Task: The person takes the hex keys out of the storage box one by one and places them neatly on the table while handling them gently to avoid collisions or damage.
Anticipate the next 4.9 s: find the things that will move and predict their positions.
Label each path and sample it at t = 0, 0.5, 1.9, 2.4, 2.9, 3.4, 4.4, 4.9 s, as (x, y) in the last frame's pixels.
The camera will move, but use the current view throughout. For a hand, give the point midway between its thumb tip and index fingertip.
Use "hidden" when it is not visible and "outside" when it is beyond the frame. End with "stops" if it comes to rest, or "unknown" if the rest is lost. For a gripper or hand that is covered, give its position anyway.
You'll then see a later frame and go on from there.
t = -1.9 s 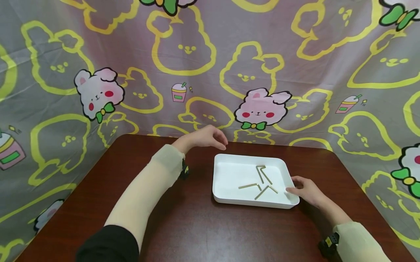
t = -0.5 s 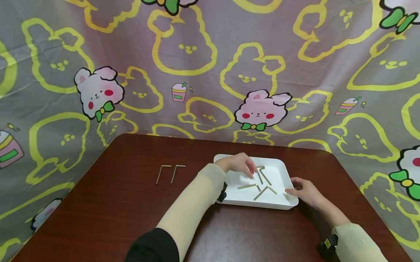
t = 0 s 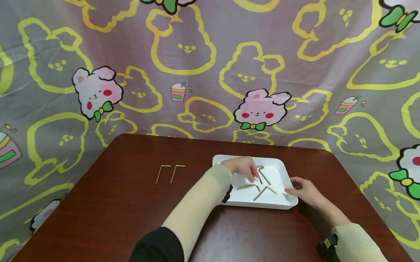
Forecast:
brass-colored hex key: (249, 186) (249, 186) (246, 181) (245, 182) (246, 181) (247, 179) (238, 171) (225, 161)
left hand: (255, 181) (252, 183) (250, 185) (250, 184) (252, 183) (254, 180) (247, 168) (232, 156)

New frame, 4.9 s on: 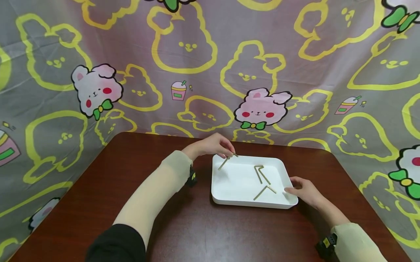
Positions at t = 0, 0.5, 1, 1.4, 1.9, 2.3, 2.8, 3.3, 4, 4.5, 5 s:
brass-colored hex key: (225, 161) (201, 158) (192, 166) (191, 169) stops
left hand: (233, 155) (205, 152) (194, 160) (194, 164) (193, 165) (193, 166) (196, 161) (216, 149) (261, 148) (274, 170) (270, 183)

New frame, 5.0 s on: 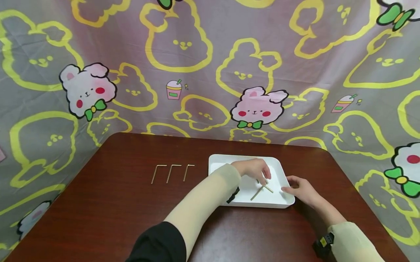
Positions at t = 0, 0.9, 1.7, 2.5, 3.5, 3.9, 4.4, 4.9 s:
brass-colored hex key: (260, 190) (259, 190) (253, 189) (253, 191) (251, 187) (253, 186) (256, 182) (247, 177)
left hand: (267, 183) (260, 186) (260, 186) (259, 188) (259, 182) (262, 181) (264, 178) (256, 172)

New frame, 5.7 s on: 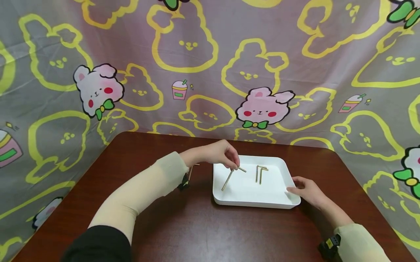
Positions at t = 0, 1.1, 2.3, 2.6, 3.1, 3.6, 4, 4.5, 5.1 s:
brass-colored hex key: (230, 175) (162, 188) (148, 196) stops
left hand: (237, 169) (165, 179) (154, 187) (154, 188) (156, 182) (188, 168) (225, 163) (249, 158) (263, 158)

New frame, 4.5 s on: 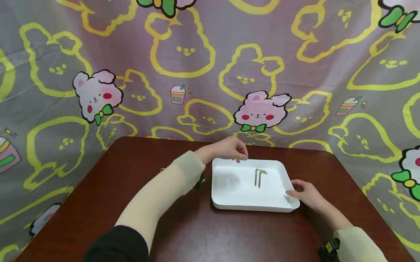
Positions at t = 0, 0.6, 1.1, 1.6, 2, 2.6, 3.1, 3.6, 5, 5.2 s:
brass-colored hex key: (256, 175) (256, 175) (256, 175) (256, 175) (256, 178) (257, 179) (257, 181) (252, 182) stops
brass-colored hex key: (260, 178) (260, 178) (260, 178) (260, 178) (260, 178) (260, 178) (261, 181) (263, 185) stops
left hand: (247, 160) (261, 160) (263, 170) (264, 173) (263, 173) (261, 176) (257, 175) (254, 176) (256, 179) (256, 179)

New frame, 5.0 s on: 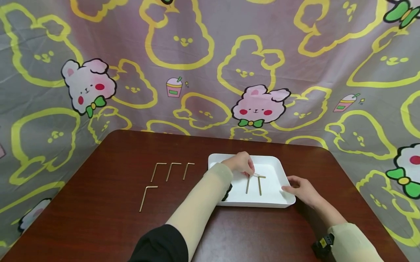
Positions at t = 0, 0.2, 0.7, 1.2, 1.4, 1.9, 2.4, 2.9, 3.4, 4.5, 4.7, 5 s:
brass-colored hex key: (249, 181) (248, 181) (250, 180) (245, 176) (245, 175) (244, 175) (214, 173) (185, 177) (167, 187) (163, 195) stops
left hand: (253, 175) (253, 175) (256, 173) (251, 169) (251, 169) (249, 168) (219, 166) (189, 168) (171, 178) (169, 187) stops

